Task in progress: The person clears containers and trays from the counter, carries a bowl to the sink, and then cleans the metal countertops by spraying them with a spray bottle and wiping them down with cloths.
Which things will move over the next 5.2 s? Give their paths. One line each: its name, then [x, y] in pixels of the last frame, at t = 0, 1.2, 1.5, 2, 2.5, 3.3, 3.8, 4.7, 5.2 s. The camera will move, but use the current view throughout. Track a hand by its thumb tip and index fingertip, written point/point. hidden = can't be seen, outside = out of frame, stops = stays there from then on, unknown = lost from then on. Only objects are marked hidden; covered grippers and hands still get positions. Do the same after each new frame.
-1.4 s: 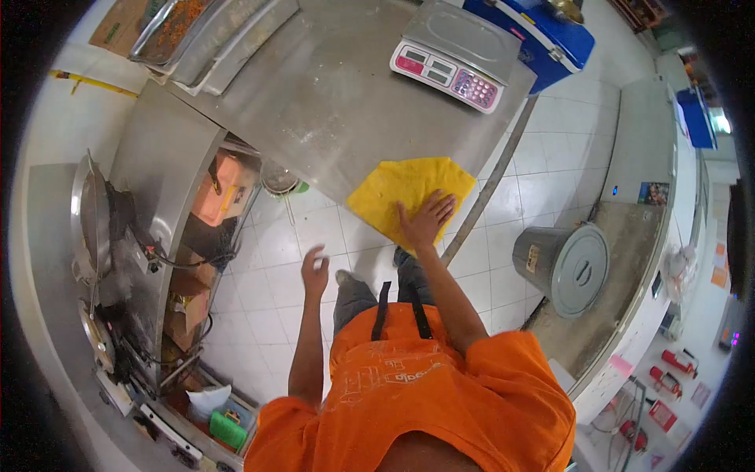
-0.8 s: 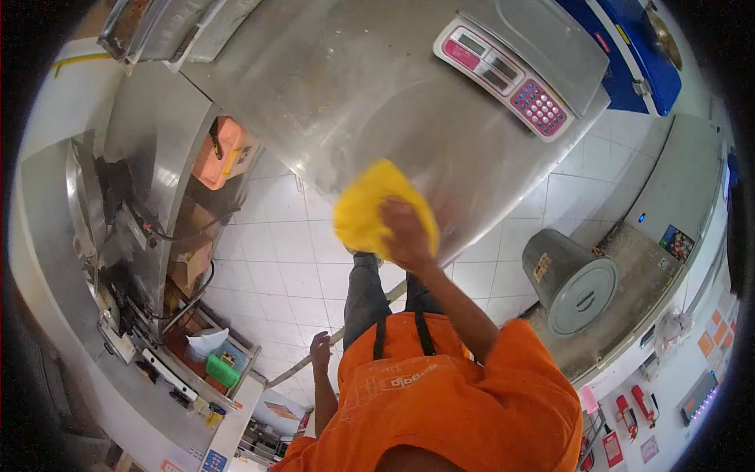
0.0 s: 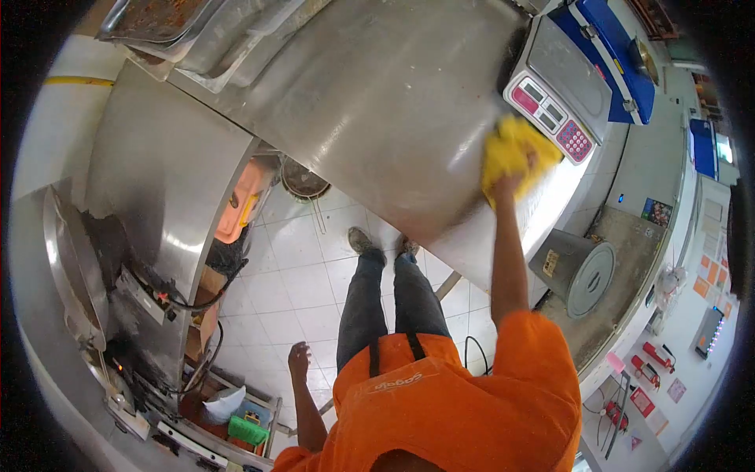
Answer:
yellow cleaning cloth: [517, 159] outside [329, 114] [238, 129] [194, 147] [157, 270] [166, 282] [112, 98] [98, 139]
left hand: [302, 345]/[304, 341] [295, 316]/[297, 312] [289, 304]/[290, 300] [291, 329]/[292, 325] [267, 358]/[269, 352] [276, 366]/[277, 361] [276, 360]/[279, 354] [253, 344]/[258, 342] [247, 354]/[253, 350]
right hand: [484, 155]/[511, 145] outside [343, 109]/[331, 88] [220, 147]/[224, 124] [194, 157]/[186, 132] [157, 277]/[150, 275] [173, 280]/[161, 276] [106, 116]/[109, 92] [101, 159]/[97, 147]

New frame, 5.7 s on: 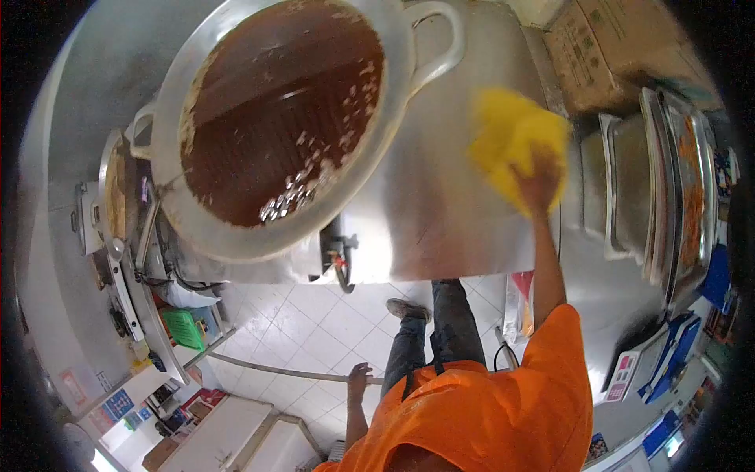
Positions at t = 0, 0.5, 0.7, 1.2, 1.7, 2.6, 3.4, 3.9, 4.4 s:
yellow cleaning cloth: [519, 146] [434, 248] [491, 248] [262, 314] [237, 241] [180, 269] [198, 201] [181, 249] [183, 242]
left hand: [364, 367]/[367, 363] [334, 402]/[336, 397] [335, 414]/[338, 411] [295, 384]/[299, 380] [241, 356]/[245, 352] [230, 367]/[233, 363] [222, 353]/[226, 350] [232, 353]/[237, 350] [238, 360]/[243, 357]
right hand: [503, 171]/[524, 149] [441, 257]/[445, 239] [473, 252]/[486, 236] [268, 332]/[273, 293] [236, 244]/[233, 227] [180, 274]/[178, 263] [201, 209]/[195, 200] [183, 256]/[174, 249] [177, 244]/[173, 233]

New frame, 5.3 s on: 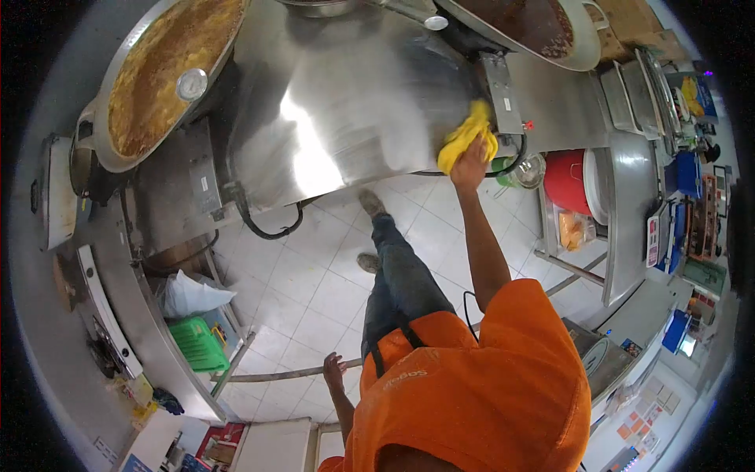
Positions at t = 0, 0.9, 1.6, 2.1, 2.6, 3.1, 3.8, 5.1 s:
yellow cleaning cloth: [468, 142] [343, 72] [270, 206] [179, 229] [149, 231] [152, 229] [163, 238] [139, 336]
left hand: [335, 356]/[335, 351] [329, 357]/[329, 352] [297, 381]/[299, 376] [266, 378]/[269, 373] [250, 370]/[254, 366] [217, 354]/[221, 349] [239, 395]/[241, 390] [209, 374]/[215, 370]
right hand: [443, 150]/[455, 130] [314, 82]/[334, 59] [265, 216]/[269, 203] [174, 236]/[183, 221] [148, 237]/[144, 229] [154, 235]/[147, 226] [167, 242]/[162, 231] [143, 336]/[136, 338]

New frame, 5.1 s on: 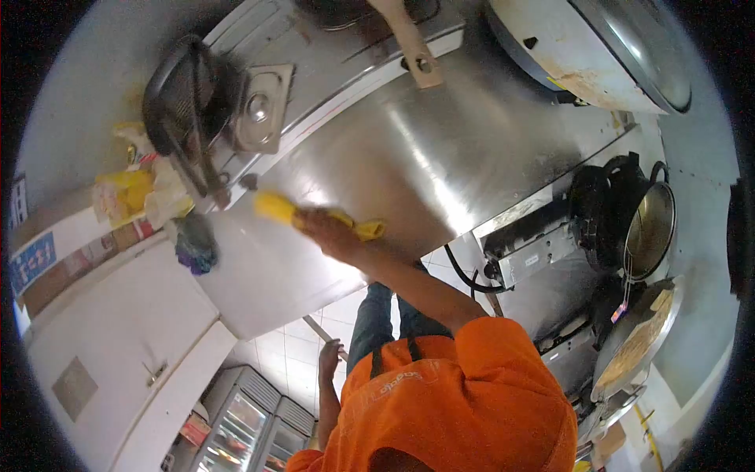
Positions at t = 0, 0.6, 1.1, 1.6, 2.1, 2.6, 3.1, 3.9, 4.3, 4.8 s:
yellow cleaning cloth: [313, 216] [301, 188] [419, 168] [344, 265] [285, 330] [378, 375] [362, 397] [496, 354] [532, 206] [538, 377]
gas burner with long metal housing: [540, 245] [540, 245] [540, 245] [540, 245] [540, 245] [540, 245] [540, 245] [555, 259] [561, 275] [561, 287]
left hand: [336, 344]/[339, 340] [324, 367]/[327, 363] [279, 375]/[282, 370] [278, 374]/[281, 370] [270, 384]/[273, 379] [239, 369]/[243, 365] [222, 355]/[225, 346] [500, 304]/[511, 275] [498, 334]/[508, 310] [526, 318]/[533, 298]
right hand: [321, 227]/[303, 207] [286, 208]/[287, 197] [370, 200]/[381, 197] [333, 296]/[335, 282] [297, 337]/[294, 325] [374, 382]/[380, 378] [358, 398]/[363, 397] [501, 373]/[521, 361] [510, 233]/[512, 221] [534, 406]/[543, 403]

